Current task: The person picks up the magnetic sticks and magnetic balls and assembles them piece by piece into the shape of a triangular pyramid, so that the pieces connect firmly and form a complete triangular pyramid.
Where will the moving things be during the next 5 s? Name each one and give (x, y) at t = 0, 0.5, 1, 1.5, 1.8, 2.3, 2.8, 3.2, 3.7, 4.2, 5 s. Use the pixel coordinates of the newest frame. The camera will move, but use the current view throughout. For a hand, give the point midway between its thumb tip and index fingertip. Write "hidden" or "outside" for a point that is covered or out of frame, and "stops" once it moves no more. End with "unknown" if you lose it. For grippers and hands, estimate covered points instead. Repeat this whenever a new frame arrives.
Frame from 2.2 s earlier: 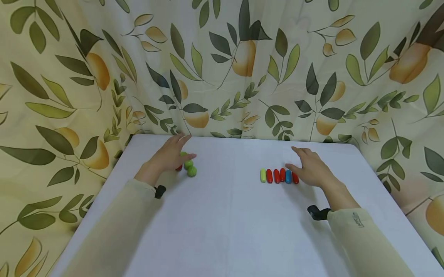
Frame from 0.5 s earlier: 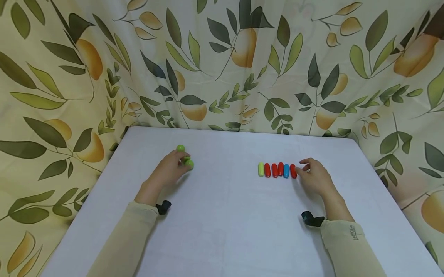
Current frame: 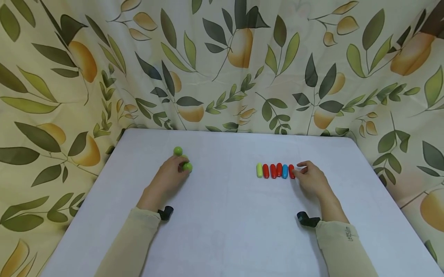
green magnetic ball: (187, 167) (192, 169) (206, 171) (209, 173) (211, 172) (213, 171) (218, 174) (222, 175) (224, 177) (227, 181) (227, 183)
red magnetic stick: (291, 172) (293, 172) (292, 172) (293, 167) (289, 163) (275, 160) (259, 169) (247, 176) (241, 180) (242, 181) (239, 177)
left hand: (198, 166) (202, 168) (216, 171) (220, 172) (220, 172) (222, 171) (228, 173) (231, 175) (233, 177) (236, 181) (237, 184)
right hand: (303, 168) (303, 170) (301, 172) (301, 169) (297, 165) (283, 162) (267, 171) (255, 178) (249, 182) (249, 183) (250, 176)

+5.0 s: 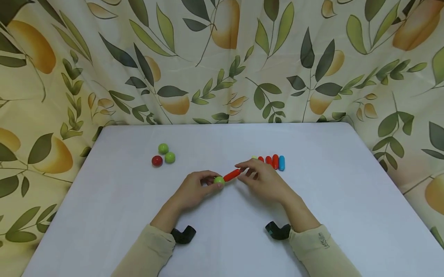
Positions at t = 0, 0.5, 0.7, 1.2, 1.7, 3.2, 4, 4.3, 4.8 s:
red magnetic stick: (232, 175) (229, 171) (229, 171) (229, 171) (228, 171) (228, 170) (223, 166) stops
blue magnetic stick: (282, 162) (282, 162) (282, 162) (282, 162) (280, 162) (283, 159) (271, 156) (264, 158) (253, 164)
right hand: (245, 172) (272, 158) (278, 155) (286, 156) (289, 159) (293, 158) (278, 156) (270, 159) (260, 166)

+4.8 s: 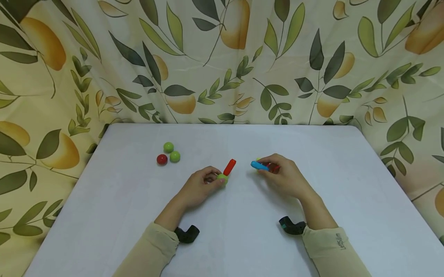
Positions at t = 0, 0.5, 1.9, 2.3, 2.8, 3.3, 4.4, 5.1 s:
blue magnetic stick: (259, 165) (250, 174) (239, 183) stops
right hand: (265, 168) (255, 175) (246, 185) (246, 185) (246, 184) (247, 185) (253, 178) (254, 177)

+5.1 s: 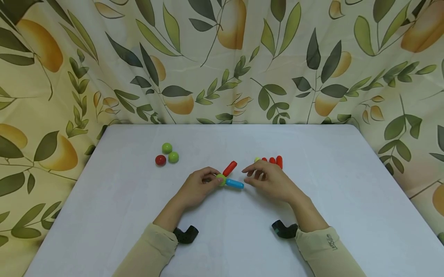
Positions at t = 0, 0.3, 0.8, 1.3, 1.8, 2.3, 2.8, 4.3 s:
green magnetic ball: (221, 180) (221, 180) (221, 178) (222, 174) (229, 178) (229, 177) (229, 179) (235, 178)
red magnetic stick: (230, 168) (230, 168) (229, 166) (222, 159) (227, 163) (220, 164) (222, 167) (225, 167)
blue magnetic stick: (234, 184) (234, 184) (235, 180) (235, 169) (241, 171) (237, 166) (238, 169) (239, 163)
left hand: (230, 178) (231, 177) (231, 177) (228, 172) (235, 176) (235, 175) (235, 178) (181, 156)
right hand: (252, 177) (247, 179) (243, 179) (241, 183) (238, 184) (237, 182) (237, 185) (242, 179)

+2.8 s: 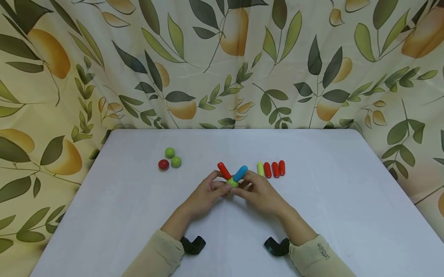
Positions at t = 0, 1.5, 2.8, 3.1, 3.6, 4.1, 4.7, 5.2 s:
green magnetic ball: (232, 183) (238, 182) (238, 182) (239, 183) (240, 180) stops
green magnetic ball: (176, 162) (177, 161) (181, 160) (188, 160) (206, 169) (210, 171) (211, 172) (213, 174)
blue magnetic stick: (240, 173) (241, 167) (241, 168) (241, 167) (240, 165) (238, 165) stops
left hand: (238, 182) (184, 160) (191, 160) (199, 159) (217, 167) (221, 170) (222, 171) (223, 173)
right hand: (239, 189) (244, 183) (245, 182) (245, 182) (246, 179) stops

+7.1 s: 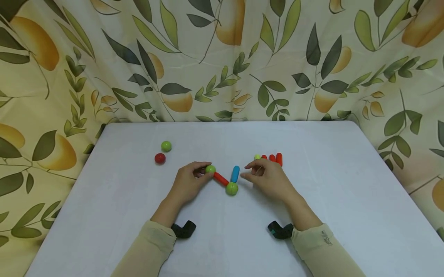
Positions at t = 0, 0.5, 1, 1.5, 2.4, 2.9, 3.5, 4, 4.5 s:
green magnetic ball: (232, 189) (230, 191) (228, 193) (228, 195) (225, 198) (225, 200) (224, 205) (225, 206) (225, 208)
green magnetic ball: (210, 170) (211, 170) (212, 170) (212, 172) (213, 172) (214, 172) (216, 176) (217, 176) (219, 179)
red magnetic stick: (221, 179) (220, 180) (219, 181) (219, 182) (218, 184) (219, 185) (220, 189) stops
blue magnetic stick: (234, 174) (234, 176) (234, 179) (234, 180) (234, 184) (235, 187) (236, 193) (237, 196) (237, 197)
red magnetic stick: (279, 159) (279, 159) (279, 160) (281, 159) (284, 155) (269, 153) (243, 168) (233, 177) (232, 179)
left hand: (220, 169) (222, 169) (222, 170) (222, 170) (223, 170) (223, 171) (226, 174) stops
right hand: (251, 172) (281, 155) (287, 157) (289, 158) (291, 156) (278, 153) (253, 168) (242, 178) (241, 180)

